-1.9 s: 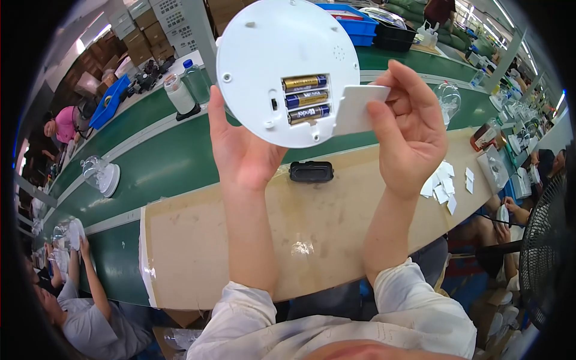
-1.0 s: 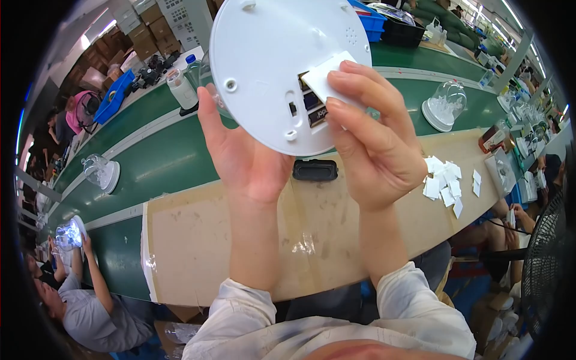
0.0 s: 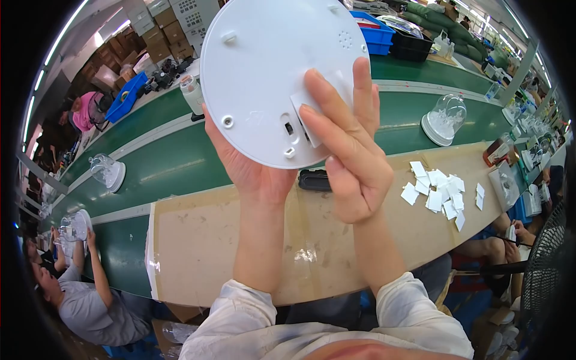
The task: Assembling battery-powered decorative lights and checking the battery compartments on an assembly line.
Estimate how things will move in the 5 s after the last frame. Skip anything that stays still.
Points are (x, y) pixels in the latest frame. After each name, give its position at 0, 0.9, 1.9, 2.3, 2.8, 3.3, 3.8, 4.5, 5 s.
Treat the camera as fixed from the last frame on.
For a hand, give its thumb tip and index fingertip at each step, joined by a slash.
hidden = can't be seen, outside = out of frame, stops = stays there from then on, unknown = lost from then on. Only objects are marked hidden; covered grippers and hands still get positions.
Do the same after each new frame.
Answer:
clear dome light with white base: (284, 81) (290, 81) (349, 108) (334, 116) (361, 124) stops
white square battery cover: (418, 169) (418, 169) (418, 169) (418, 169) (418, 169) (418, 169) (418, 169) (412, 179) (407, 188)
white square battery cover: (409, 193) (409, 193) (409, 193) (409, 193) (409, 193) (407, 190) (400, 186) hidden hidden
left hand: (206, 106)/(247, 67) (210, 105)/(254, 67) (358, 111)/(305, 82) (338, 120)/(298, 89) (408, 198)/(404, 165) (402, 199)/(408, 175) (396, 193)/(397, 167) (406, 190)/(403, 179) (400, 200)/(395, 192)
right hand: (329, 148)/(304, 113) (337, 116)/(316, 83) (522, 166)/(522, 143) (473, 135)/(456, 129) (313, 280)/(307, 270) (335, 269)/(324, 258) (331, 263)/(334, 245) (323, 264)/(325, 241) (331, 254)/(319, 234)

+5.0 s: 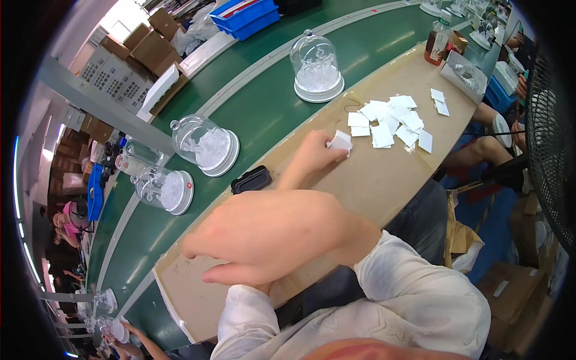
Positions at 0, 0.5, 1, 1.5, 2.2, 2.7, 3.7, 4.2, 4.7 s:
clear dome light with white base: (316, 67) (316, 67) (316, 67) (293, 72) (189, 98) (150, 122) (146, 125) (139, 130) (117, 145)
white square battery cover: (340, 141) (299, 114) (340, 47) (354, 52) (257, 58) (196, 98) (182, 97) (165, 109) (156, 117)
left hand: (344, 155)/(337, 148) (310, 115)/(313, 108) (318, 91)/(308, 76) (308, 76)/(259, 57) (144, 139)/(178, 100) (116, 167)/(160, 119) (123, 164)/(153, 121) (118, 173)/(143, 130) (113, 183)/(133, 145)
right hand: (218, 275)/(215, 257) (280, 97)/(274, 79) (340, 46)/(338, 39) (370, 30)/(365, 24) (268, 68)/(263, 64) (218, 91)/(211, 78) (204, 106)/(199, 82) (198, 120)/(179, 92) (185, 161)/(170, 96)

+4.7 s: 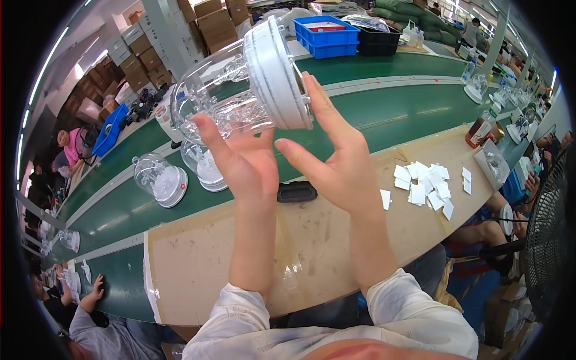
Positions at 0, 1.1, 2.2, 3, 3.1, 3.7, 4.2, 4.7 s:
clear dome light with white base: (245, 85) (251, 85) (248, 81) (217, 88) (241, 98) (257, 130) (225, 142) (225, 142)
white square battery cover: (303, 90) hidden (272, 77) hidden hidden hidden hidden hidden
left hand: (194, 122)/(211, 100) (200, 135)/(232, 97) (188, 135)/(234, 96) (183, 117)/(197, 98) (223, 106)/(202, 102) (256, 124)/(215, 124) (379, 189)/(385, 177) (374, 221)/(378, 208)
right hand: (287, 143)/(308, 79) (283, 126)/(321, 78) (285, 126)/(292, 97) (313, 116)/(316, 80) (360, 99)/(355, 74) (315, 156)/(301, 146) (271, 270)/(254, 245) (271, 269)/(257, 244)

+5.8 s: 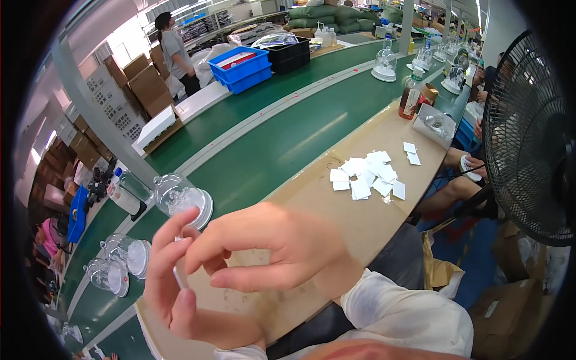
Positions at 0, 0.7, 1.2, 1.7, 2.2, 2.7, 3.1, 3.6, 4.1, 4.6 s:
white square battery cover: (180, 265) (156, 256) (181, 215) (185, 203) (186, 202) (181, 202) (184, 201) (184, 199) (188, 185) (206, 192)
left hand: (196, 287)/(186, 227) (169, 241)/(174, 206) (195, 217)/(183, 190) (201, 209)/(186, 177) (200, 205)/(184, 174) (198, 206)/(182, 177) (202, 205)/(181, 172) (199, 207)/(177, 173) (185, 208)/(181, 188) (190, 205)/(180, 181)
right hand: (224, 284)/(195, 272) (198, 278)/(154, 240) (222, 204)/(216, 188) (224, 201)/(213, 181) (225, 202)/(215, 182) (220, 203)/(216, 196) (224, 204)/(225, 197) (222, 208)/(225, 201) (225, 183)/(226, 178) (222, 186)/(207, 172)

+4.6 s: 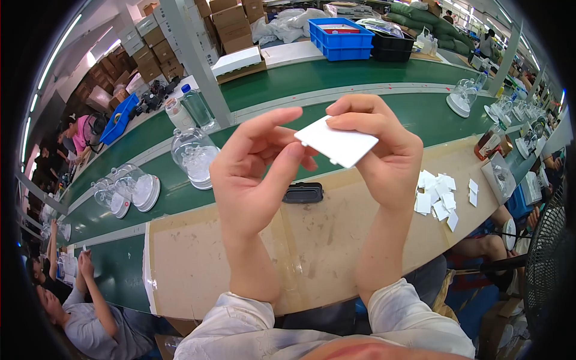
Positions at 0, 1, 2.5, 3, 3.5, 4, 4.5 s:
white square battery cover: (337, 141) (349, 139) (344, 139) (347, 140) (343, 136) (349, 133) (354, 130)
left hand: (299, 146)/(300, 116) (312, 154)/(315, 148) (312, 152)/(312, 149) (313, 153)/(312, 149) (309, 145)/(311, 147) (314, 143)/(317, 141) (320, 143)/(315, 133)
right hand: (339, 142)/(336, 121) (357, 136)/(350, 123) unknown

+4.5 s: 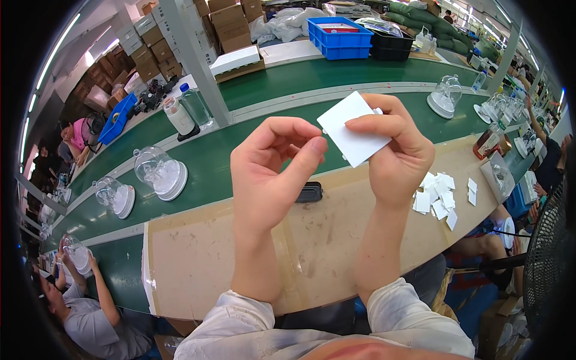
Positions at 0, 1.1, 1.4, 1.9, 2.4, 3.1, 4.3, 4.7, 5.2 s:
white square battery cover: (354, 129) (342, 126) (342, 125) (339, 126) (309, 123) (313, 125) (314, 124) (315, 123) (309, 124)
left hand: (319, 142)/(314, 132) (304, 132)/(299, 125) (307, 130)/(301, 122) (303, 130)/(297, 123) (273, 126)/(269, 114) (273, 127)/(267, 118) (273, 123)/(271, 115) stops
right hand: (366, 139)/(352, 123) (360, 144)/(341, 117) (359, 139)/(343, 115) (355, 139)/(339, 116) (329, 134)/(319, 121) (336, 135)/(325, 124) (334, 132)/(324, 122) (336, 131)/(324, 121) (327, 136)/(316, 126)

